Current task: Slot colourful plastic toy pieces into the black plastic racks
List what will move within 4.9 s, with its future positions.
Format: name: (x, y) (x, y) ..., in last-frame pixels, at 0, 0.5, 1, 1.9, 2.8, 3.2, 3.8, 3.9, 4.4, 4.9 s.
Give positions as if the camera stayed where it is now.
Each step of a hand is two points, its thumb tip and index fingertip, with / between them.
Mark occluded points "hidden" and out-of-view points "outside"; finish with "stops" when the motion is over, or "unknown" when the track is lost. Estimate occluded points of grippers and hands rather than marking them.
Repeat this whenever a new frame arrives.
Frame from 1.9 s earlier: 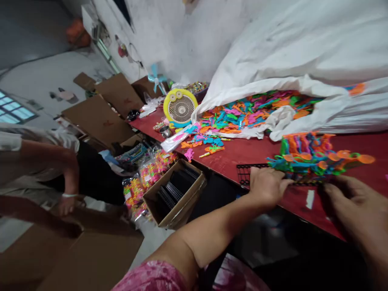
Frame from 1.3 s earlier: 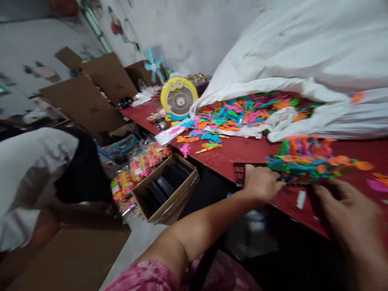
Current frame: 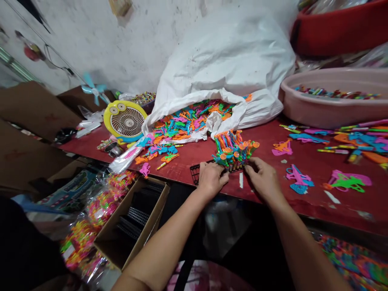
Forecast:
black plastic rack with colourful toys: (219, 167) (219, 167) (222, 170) (224, 171) (220, 171) (221, 170) (226, 168) (224, 169) (231, 162) (232, 167)
green toy gun with orange dart: hidden hidden (245, 165) (246, 178) (249, 173) (244, 171) (240, 166) (239, 166) hidden hidden
left hand: (228, 173)/(225, 176) (230, 174)/(228, 174) (236, 184)/(236, 177) (232, 199)/(232, 183) (229, 197)/(231, 182) (229, 198)/(231, 183) (231, 199)/(232, 182) (231, 199)/(232, 183) (238, 170)/(235, 165) (238, 164)/(237, 168)
right hand: (247, 166)/(243, 162) (244, 169)/(245, 165) (243, 173)/(243, 175) (244, 182)/(240, 175) (242, 178)/(241, 178) (237, 177)/(243, 178) (238, 174)/(245, 176) (238, 174)/(244, 176) (239, 174)/(240, 175) (237, 174)/(238, 173)

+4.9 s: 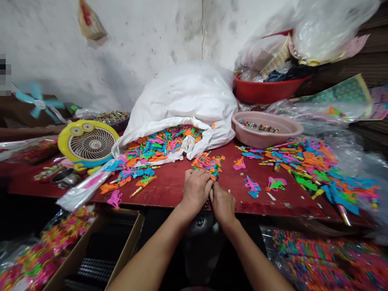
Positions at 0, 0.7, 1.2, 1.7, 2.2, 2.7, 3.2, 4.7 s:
black plastic rack with colourful toys: (207, 183) (208, 187) (209, 187) (209, 186) (210, 185) (207, 182) (205, 189) (216, 188)
left hand: (212, 180)/(212, 184) (206, 184)/(207, 175) (211, 184)/(212, 172) (213, 182)/(213, 169) (214, 182)/(212, 172) (212, 181)/(213, 171) (191, 192)/(191, 184) (207, 189)/(201, 180)
right hand: (212, 188)/(212, 188) (223, 186)/(220, 179) (223, 177)/(218, 169) (222, 177)/(216, 169) (218, 169)/(211, 164) (217, 166)/(213, 166) (224, 192)/(222, 183) (213, 158)/(214, 160)

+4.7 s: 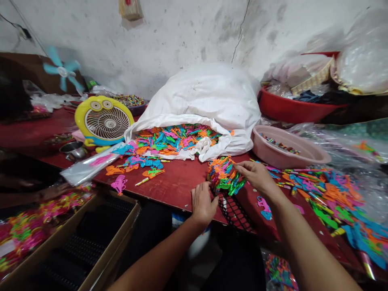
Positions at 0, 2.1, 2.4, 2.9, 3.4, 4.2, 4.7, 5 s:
black plastic rack with colourful toys: (229, 199) (223, 188) stops
blue toy gun with orange dart: hidden hidden (335, 204) (259, 190) (240, 191) (236, 184) (232, 183) (230, 181)
left hand: (216, 197)/(212, 186) (214, 194)/(202, 180) (213, 194)/(203, 180) (212, 195)/(203, 179) (211, 196)/(203, 182) (210, 196)/(203, 183) (208, 198)/(201, 180) (213, 192)/(205, 172)

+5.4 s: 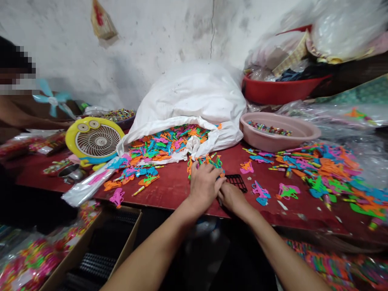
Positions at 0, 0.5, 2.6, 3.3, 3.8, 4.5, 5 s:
black plastic rack with colourful toys: (219, 181) (218, 180) (213, 180) (211, 179) (209, 187) (203, 188) (203, 188)
pink and blue toy gun: hidden hidden (237, 171) (221, 171) (231, 174) (229, 178) (238, 174)
left hand: (224, 178)/(224, 173) (222, 177)/(221, 174) (209, 187)/(182, 170) (211, 181)/(183, 168) (200, 183)/(193, 168) (197, 182)/(197, 183) (197, 182)/(198, 182)
right hand: (217, 189)/(214, 190) (215, 189)/(214, 187) (244, 172)/(235, 163) (224, 174)/(222, 172) (229, 178)/(230, 178) (224, 186)/(230, 194) (228, 183)/(227, 184)

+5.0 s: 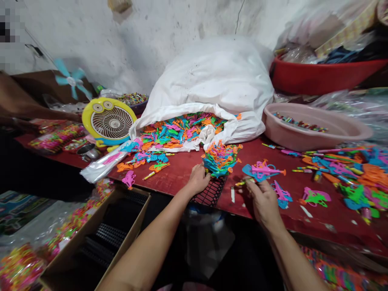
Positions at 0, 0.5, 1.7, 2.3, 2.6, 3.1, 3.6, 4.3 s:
black plastic rack with colourful toys: (214, 180) (218, 180) (218, 177) (220, 176) (221, 177) (219, 179) (222, 181) (224, 182)
pink and blue toy gun: (259, 171) (255, 158) (247, 153) (246, 151) (242, 152) (257, 160) (248, 162) (245, 162)
left hand: (208, 174)/(209, 174) (214, 176)/(212, 165) (222, 176)/(224, 173) (223, 176)/(225, 181) (222, 177)/(224, 180) (218, 173)/(223, 170) (231, 159)/(233, 160) (233, 158)/(236, 161)
right hand: (246, 180)/(244, 180) (247, 168)/(253, 171) (240, 161)/(249, 166) (237, 161)/(244, 161) (235, 162)/(240, 161) (249, 167)/(259, 178) (247, 170)/(251, 178) (242, 170)/(244, 173)

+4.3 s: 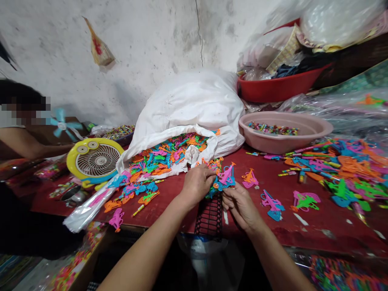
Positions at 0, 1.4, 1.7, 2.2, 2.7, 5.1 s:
pink and blue toy gun: (225, 179) (242, 180) (237, 190) (212, 216) (211, 217) (233, 173)
left hand: (214, 176)/(218, 178) (214, 184)/(218, 175) (216, 186)/(216, 185) (218, 184)/(214, 184) (218, 183)/(215, 179) (200, 209)/(197, 206)
right hand: (224, 188)/(227, 190) (238, 189)/(242, 196) (230, 200)/(231, 197) (224, 216)/(212, 212) (223, 216)/(212, 213) (231, 183)/(230, 183)

